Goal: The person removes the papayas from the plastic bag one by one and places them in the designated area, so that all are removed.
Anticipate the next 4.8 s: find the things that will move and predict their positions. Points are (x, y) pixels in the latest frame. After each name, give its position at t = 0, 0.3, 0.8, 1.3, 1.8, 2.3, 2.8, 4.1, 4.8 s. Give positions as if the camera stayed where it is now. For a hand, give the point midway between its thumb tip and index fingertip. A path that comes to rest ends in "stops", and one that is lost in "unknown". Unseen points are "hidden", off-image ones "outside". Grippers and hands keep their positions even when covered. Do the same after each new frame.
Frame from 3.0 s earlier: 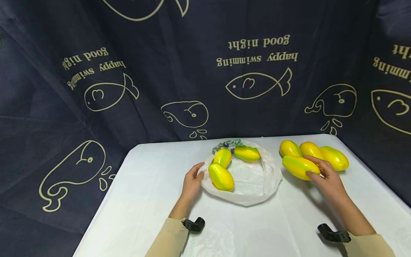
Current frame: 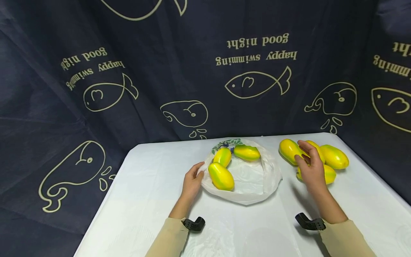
right hand: (301, 147) (289, 150) (275, 155) (271, 163) (273, 163) stops

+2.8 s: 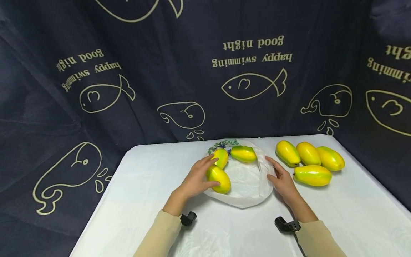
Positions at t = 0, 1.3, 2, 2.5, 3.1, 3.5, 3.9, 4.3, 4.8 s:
yellow-green papaya: (218, 179) (218, 181) (215, 174) (205, 164) (188, 156) (182, 158) (178, 160) stops
left hand: (219, 172) (219, 181) (216, 175) (206, 164) (187, 155) (179, 158) (175, 161) stops

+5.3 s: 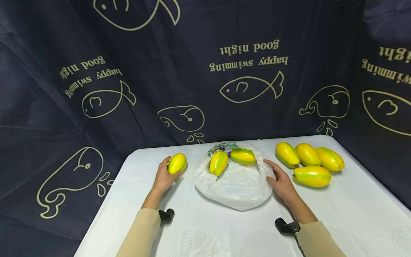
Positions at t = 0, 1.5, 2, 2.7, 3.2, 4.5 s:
yellow-green papaya: (177, 164) (186, 171) stops
yellow-green papaya: (218, 163) (219, 163) (219, 161) (219, 162) (219, 162) (206, 155)
left hand: (175, 165) (220, 158) (221, 161) (218, 163) (217, 163) (202, 158)

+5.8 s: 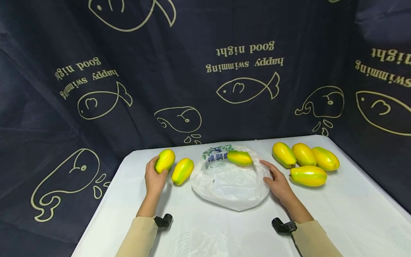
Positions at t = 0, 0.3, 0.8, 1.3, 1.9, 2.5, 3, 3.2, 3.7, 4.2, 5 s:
left hand: (161, 164) (161, 166) (164, 170) (163, 171) (163, 164) (183, 153) (209, 152) (218, 155) (228, 155) (233, 156) (233, 157)

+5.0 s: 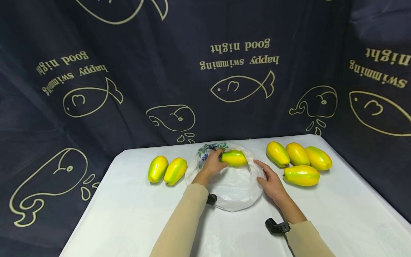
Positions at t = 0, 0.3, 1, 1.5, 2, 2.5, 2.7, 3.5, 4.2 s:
yellow-green papaya: (233, 158) (233, 159) (233, 162) (228, 165) (221, 168) (211, 169) (202, 169) (177, 185) (167, 191)
left hand: (227, 157) (227, 159) (228, 162) (223, 165) (216, 168) (204, 170) (195, 172) (168, 186) (159, 191)

